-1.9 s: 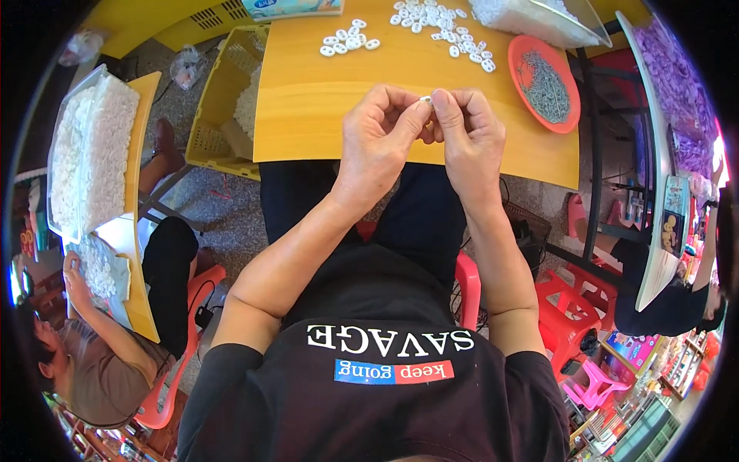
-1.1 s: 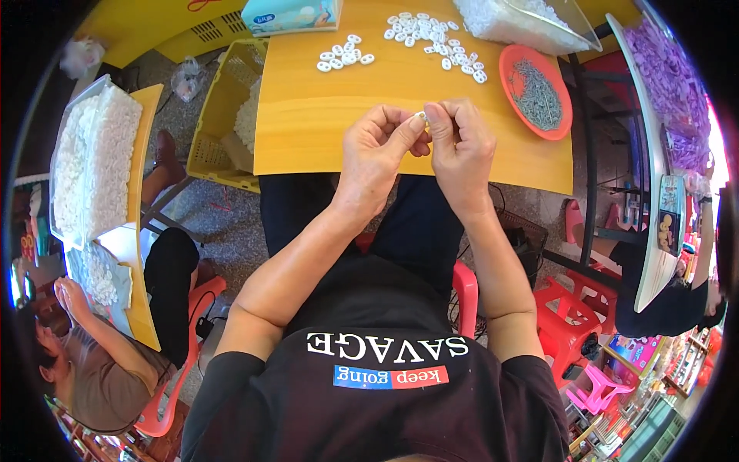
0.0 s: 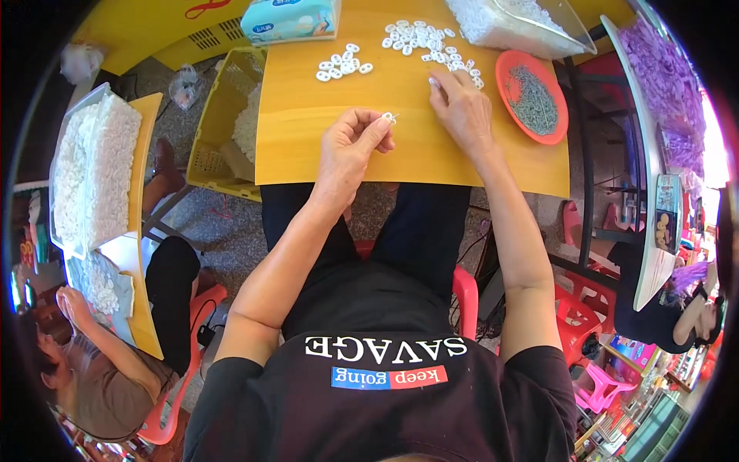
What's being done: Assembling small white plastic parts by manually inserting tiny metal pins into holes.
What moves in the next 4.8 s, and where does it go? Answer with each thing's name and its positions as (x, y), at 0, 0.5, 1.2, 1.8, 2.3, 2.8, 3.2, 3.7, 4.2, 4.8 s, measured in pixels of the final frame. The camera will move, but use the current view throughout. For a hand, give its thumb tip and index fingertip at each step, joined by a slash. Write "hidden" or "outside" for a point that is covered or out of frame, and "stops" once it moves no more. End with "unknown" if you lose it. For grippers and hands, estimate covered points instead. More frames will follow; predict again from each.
small white plastic part: (388, 118) (399, 116) (392, 117) (397, 121) (398, 117) (381, 131) (371, 134) hidden hidden hidden
white oval plastic shell: (433, 81) (411, 113) (415, 115) (405, 121) (400, 116) (393, 126) (385, 129) hidden hidden hidden
left hand: (386, 120)/(387, 123) (397, 120)/(396, 114) (392, 122)/(390, 119) (398, 124)/(395, 123) (398, 120)/(396, 123) (391, 134)/(404, 119) (381, 140)/(392, 126) (241, 109)/(219, 92) (297, 113)/(287, 91) (409, 129)/(421, 109)
right hand: (435, 86)/(435, 80) (421, 109)/(414, 105) (423, 112)/(414, 99) (416, 115)/(415, 105) (412, 116)/(411, 109) (402, 122)/(401, 90) (391, 129)/(389, 89) (444, 71)/(445, 68) (426, 65)/(427, 62) (429, 110)/(416, 119)

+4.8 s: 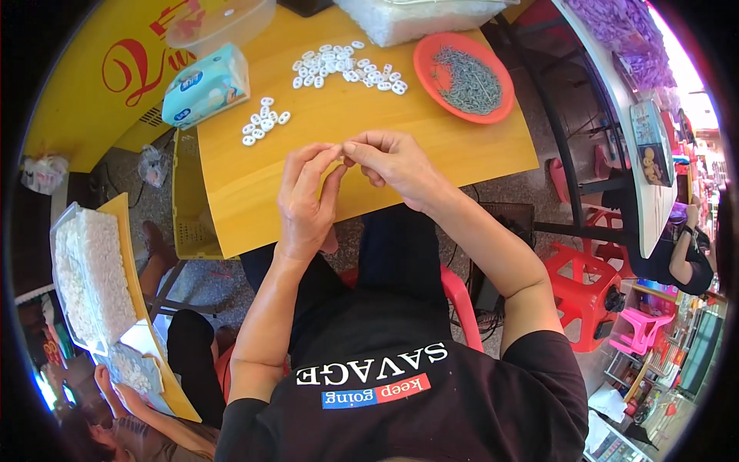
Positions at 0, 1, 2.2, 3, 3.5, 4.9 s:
small white plastic part: (342, 152) (345, 150) (335, 161) (337, 166) (342, 177) (298, 159)
tiny metal pin: hidden hidden (345, 158) (345, 166) (348, 178) (305, 156)
left hand: (336, 167)/(337, 146) (339, 151)/(342, 143) (333, 166)/(336, 163) (338, 172)/(336, 172) (342, 182)/(340, 185) (298, 163)/(301, 163)
right hand: (348, 142)/(342, 153) (439, 76)/(446, 71) (352, 151)/(349, 153) (351, 163)/(354, 158) (355, 175)/(361, 170) (325, 138)/(320, 147)

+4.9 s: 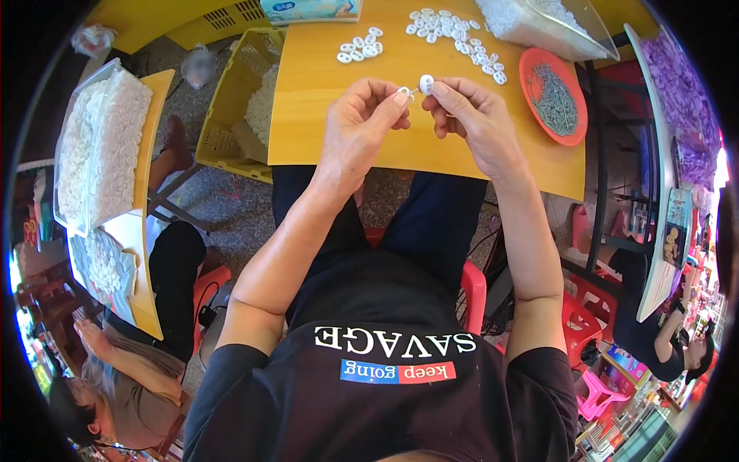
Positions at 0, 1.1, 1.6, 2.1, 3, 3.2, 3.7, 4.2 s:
small white plastic part: (404, 92) (412, 100) (411, 99) (364, 104) hidden hidden hidden hidden
white oval plastic shell: (426, 84) (422, 95) (416, 92) (365, 100) hidden hidden hidden hidden
left hand: (405, 96)/(403, 98) (419, 104)/(413, 106) (409, 108)/(405, 98) (366, 112)/(389, 99) (249, 102)/(236, 84) (288, 99)/(277, 73) (422, 95)/(430, 84) (472, 64)/(470, 60)
right hand: (439, 86)/(425, 92) (432, 103)/(428, 88) (428, 100)/(420, 81) (387, 107)/(396, 51) (534, 82)/(535, 79) (531, 81)/(534, 80) (534, 79)/(537, 80) (543, 87)/(541, 74)

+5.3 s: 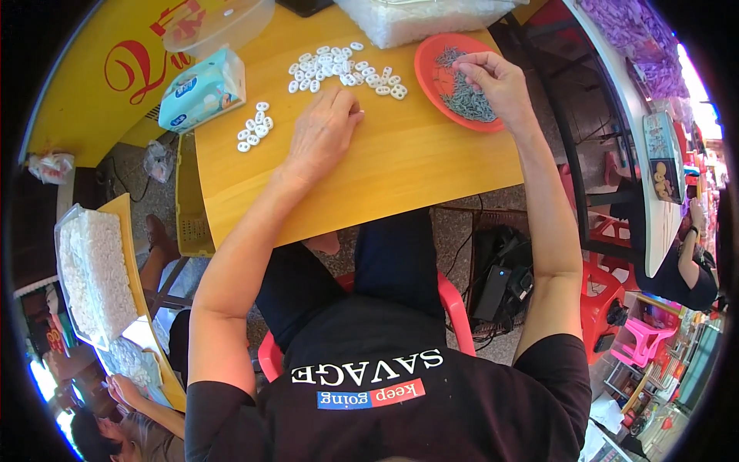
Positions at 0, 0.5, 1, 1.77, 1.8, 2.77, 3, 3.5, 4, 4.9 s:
small white plastic part: hidden (366, 124) (351, 142) (343, 170) (344, 173) (338, 170) (338, 170) (335, 164) (333, 160) (337, 153)
tiny metal pin: (453, 66) (414, 96) (354, 149) hidden hidden (345, 170) (345, 171) (342, 164) (339, 157) hidden
left hand: (358, 115)/(350, 110) (354, 125)/(356, 120) (345, 153)/(346, 141) (333, 172)/(335, 154) (332, 174)/(334, 157) (328, 178)/(333, 174) (329, 177)/(333, 172) (334, 174)/(335, 169) (326, 168)/(331, 162) (336, 156)/(338, 158)
right hand: (463, 66)/(459, 60) (379, 128)/(372, 115) (362, 144)/(357, 135) (364, 158)/(351, 165) (363, 163)/(350, 169) (347, 152)/(349, 157) (343, 154)/(346, 157) (337, 156)/(347, 154) (344, 140)/(343, 148) (343, 143)/(350, 151)

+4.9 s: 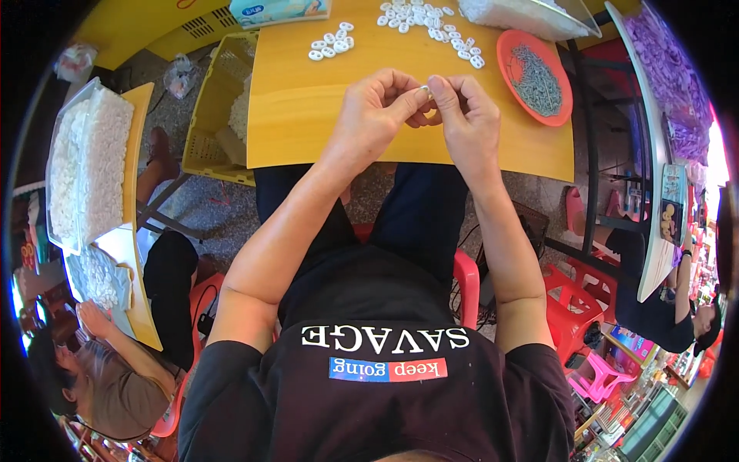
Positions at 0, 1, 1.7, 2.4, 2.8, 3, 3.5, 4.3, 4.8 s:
small white plastic part: (425, 89) (439, 109) (381, 87) (394, 93) (408, 91) (411, 93) (410, 94) (396, 97) (396, 93)
white oval plastic shell: hidden hidden hidden (422, 76) (428, 83) (428, 83) (424, 87) (402, 90) (407, 82)
tiny metal pin: hidden hidden (389, 86) (402, 91) (415, 92) (417, 94) (416, 96) hidden hidden
left hand: (427, 90)/(422, 94) (438, 112)/(434, 115) (377, 86)/(378, 90) (392, 94)/(391, 95) (406, 91)/(407, 94) (412, 93)/(410, 96) (411, 97)/(408, 99) (393, 97)/(394, 99) (392, 93)/(395, 95)
right hand: (436, 81)/(435, 92) (446, 108)/(456, 111) (407, 27)/(411, 25) (424, 79)/(426, 72) (444, 84)/(433, 76) (443, 85)/(433, 76) (435, 93)/(431, 77) (414, 94)/(408, 85) unknown

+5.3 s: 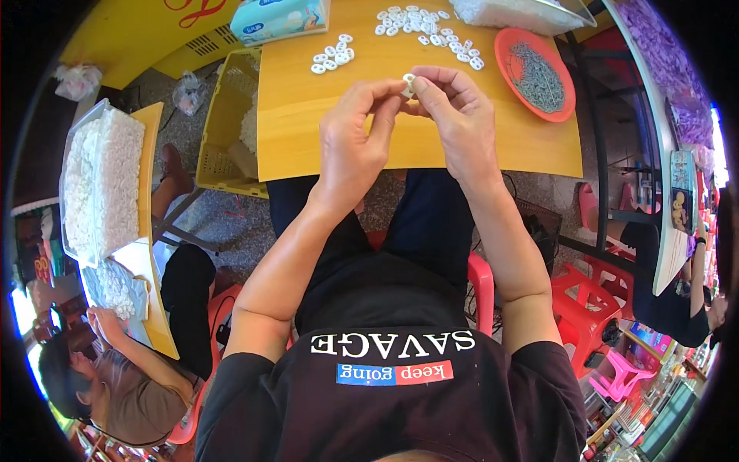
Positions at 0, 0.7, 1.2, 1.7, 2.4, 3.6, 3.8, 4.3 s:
small white plastic part: (408, 91) (407, 91) (397, 84) (400, 89) (400, 87) (386, 89) (389, 94) (359, 100)
white oval plastic shell: (410, 80) (427, 71) (416, 76) (412, 72) (415, 72) (392, 83) (393, 85) (360, 97)
left hand: (402, 101)/(401, 87) (399, 99)/(394, 88) (393, 89)/(394, 85) (398, 93)/(400, 92) (399, 92)/(399, 90) (389, 97)/(388, 90) (379, 98)/(385, 85) (356, 102)/(378, 95)
right hand: (419, 80)/(415, 72) (438, 70)/(430, 61) (431, 79)/(421, 67) (425, 77)/(420, 65) (427, 77)/(423, 63) (405, 87)/(403, 77) (407, 85)/(404, 68) (375, 102)/(388, 66)

